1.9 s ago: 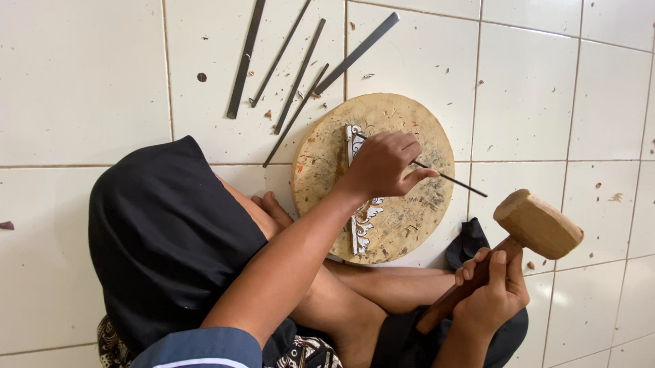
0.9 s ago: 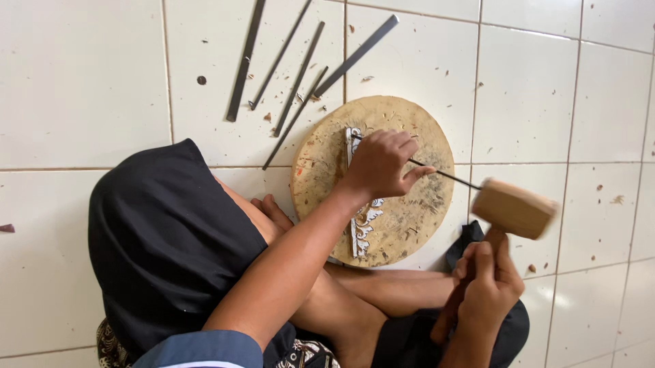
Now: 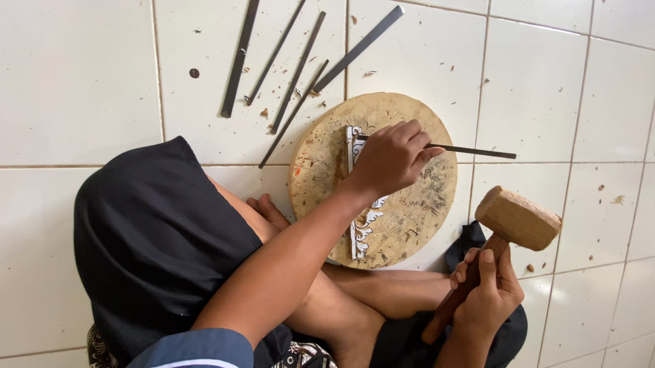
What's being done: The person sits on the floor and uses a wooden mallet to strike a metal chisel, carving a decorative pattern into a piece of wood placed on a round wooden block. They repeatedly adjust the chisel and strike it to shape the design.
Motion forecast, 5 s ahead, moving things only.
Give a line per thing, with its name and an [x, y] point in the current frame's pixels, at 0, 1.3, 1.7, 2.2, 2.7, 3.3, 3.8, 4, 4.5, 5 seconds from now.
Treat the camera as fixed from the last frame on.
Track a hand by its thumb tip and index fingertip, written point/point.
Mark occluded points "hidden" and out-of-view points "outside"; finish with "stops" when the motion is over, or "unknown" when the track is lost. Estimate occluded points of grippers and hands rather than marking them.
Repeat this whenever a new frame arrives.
wooden mallet: [512, 225] [553, 140] [550, 171] [560, 164] [558, 148] [540, 178] [556, 175] [564, 165] [565, 152] [553, 170]
thin metal chisel: [438, 146] [440, 131] [439, 141] [443, 136] [442, 134] [440, 142] [444, 138] [443, 137] [442, 135] [441, 143]
left hand: [441, 152]/[426, 146] [436, 135]/[421, 136] [438, 145]/[423, 139] [438, 142]/[423, 140] [438, 141]/[425, 138] [436, 144]/[424, 139] [437, 144]/[421, 142] [437, 143]/[423, 142] [437, 140]/[422, 141] [439, 147]/[427, 140]
right hand: [487, 248]/[481, 242] [534, 178]/[523, 187] [526, 205]/[518, 208] [532, 201]/[526, 217] [534, 187]/[526, 189] [518, 210]/[509, 205] [527, 211]/[521, 223] [537, 205]/[527, 217] [544, 188]/[530, 210] [526, 207]/[520, 223]

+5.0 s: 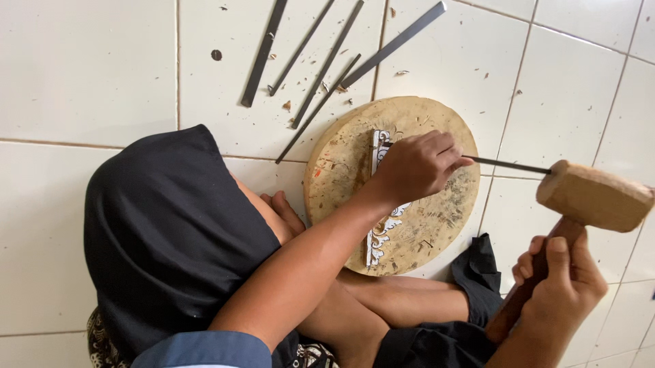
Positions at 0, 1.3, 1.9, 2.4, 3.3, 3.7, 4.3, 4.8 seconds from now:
wooden mallet: [588, 203] [592, 199] [588, 207] [594, 192] [589, 209] [600, 202] [604, 212] [596, 218]
right hand: [552, 237]/[545, 252] [558, 231]/[551, 248] [551, 240]/[540, 257] [560, 225]/[556, 237] [553, 243]/[545, 246] [566, 238]/[557, 250] [569, 249]/[557, 256] [561, 253]/[554, 268]

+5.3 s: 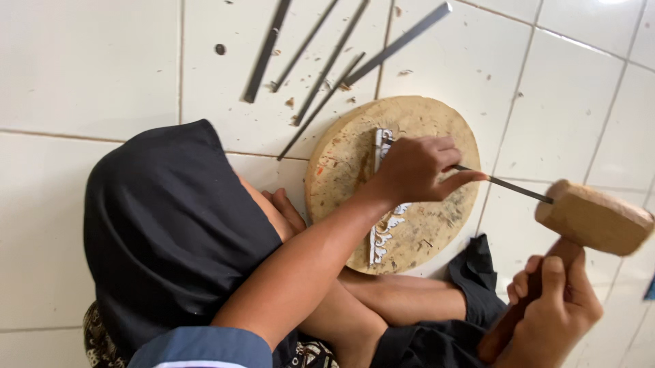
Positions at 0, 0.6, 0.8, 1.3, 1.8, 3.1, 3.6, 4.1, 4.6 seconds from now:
wooden mallet: [587, 225] [558, 248] [543, 252] [545, 252] [579, 225] [544, 252] [541, 250] [556, 247] [580, 243]
thin metal chisel: [466, 170] [463, 184] [454, 191] [462, 180] [463, 175] [451, 174] [450, 174] [455, 171] [459, 172]
left hand: [481, 180]/[441, 175] [455, 162]/[436, 175] [451, 168]/[434, 182] [464, 162]/[449, 167] [460, 157]/[447, 164] [474, 184]/[440, 172] [473, 184]/[441, 172] [477, 181]/[441, 172] [482, 183]/[441, 177]
right hand: [551, 255]/[536, 261] [524, 274]/[512, 281] [513, 279]/[509, 267] [514, 278]/[505, 276] [542, 256]/[527, 262] [516, 277]/[513, 268] [514, 274]/[513, 262] [524, 271]/[516, 267] [540, 271]/[537, 257]

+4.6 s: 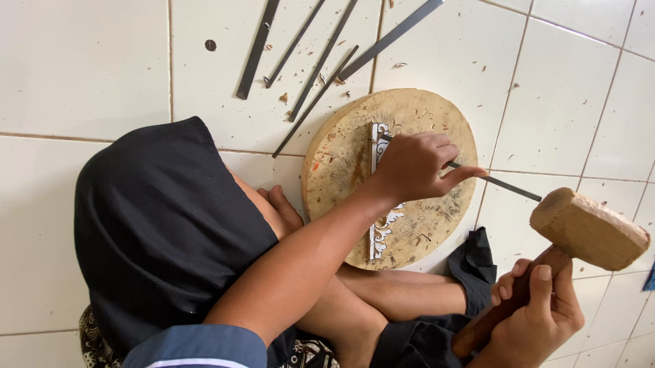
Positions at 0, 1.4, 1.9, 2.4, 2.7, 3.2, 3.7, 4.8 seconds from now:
wooden mallet: [581, 235] [559, 236] [589, 228] [591, 231] [599, 229] [596, 206] [589, 232] [594, 159]
thin metal chisel: [458, 166] [458, 160] [463, 160] [461, 162] [461, 159] [459, 156] [464, 157] [464, 136]
left hand: [481, 176]/[440, 171] [480, 172]/[445, 160] [480, 172]/[442, 164] [482, 177]/[444, 166] [480, 172]/[442, 164] [473, 166]/[445, 158] [480, 168]/[448, 159] [466, 142]/[442, 139]
right hand: [541, 264]/[537, 250] [528, 266]/[519, 262] [548, 262]/[541, 250] [549, 263]/[538, 258] [560, 264]/[549, 268] [564, 242]/[557, 225] [549, 264]/[541, 261] [571, 201]/[562, 197]

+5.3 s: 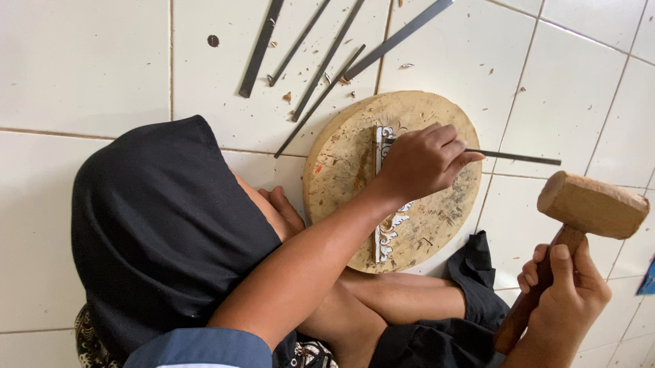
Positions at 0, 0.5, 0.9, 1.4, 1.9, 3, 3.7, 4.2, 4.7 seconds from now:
wooden mallet: [586, 212] [599, 203] [585, 216] [575, 222] [620, 203] [596, 214] [608, 188] [598, 214] [596, 211]
right hand: [555, 245]/[551, 255] [562, 239]/[551, 248] [550, 248]/[538, 250] [542, 252]/[532, 261] [582, 241]/[569, 248] [557, 247]/[544, 258] [577, 226]/[568, 227] [563, 247]/[549, 257] [561, 245]/[552, 241]

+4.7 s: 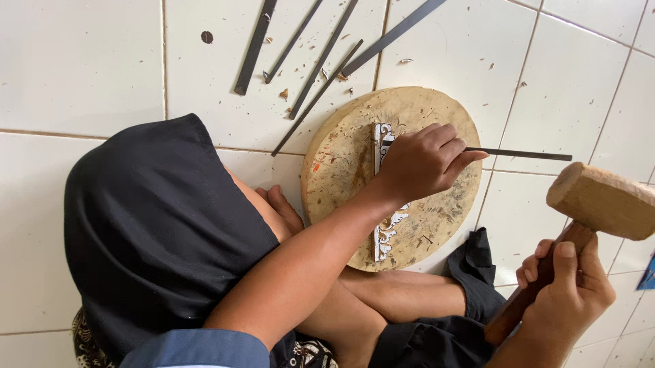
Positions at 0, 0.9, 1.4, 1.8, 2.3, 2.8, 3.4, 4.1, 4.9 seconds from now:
wooden mallet: [598, 208] [593, 202] [608, 203] [610, 197] [599, 199] [559, 252] [497, 264] [502, 267] [498, 263]
thin metal chisel: [477, 150] [472, 156] [479, 152] [479, 153] [470, 150] [472, 166] [401, 99] [402, 87] [401, 84]
carved wood piece with white pattern: [386, 217] [386, 217] [386, 217] [386, 217] [386, 217] [386, 217] [393, 200] [392, 192] [391, 190]
left hand: [482, 155]/[454, 155] [480, 162]/[454, 155] [483, 159]/[459, 154] [484, 159]/[460, 155] [479, 154]/[459, 146] [477, 172]/[455, 163] [394, 142]/[378, 117] [392, 99]/[380, 108] [393, 121]/[377, 104]
right hand: [562, 243]/[553, 238] [554, 238]/[548, 249] [571, 239]/[559, 234] [575, 238]/[563, 248] [564, 234]/[553, 238] [536, 274]/[530, 271] [485, 287]/[478, 276] [488, 287]/[483, 280] [484, 283]/[478, 277]

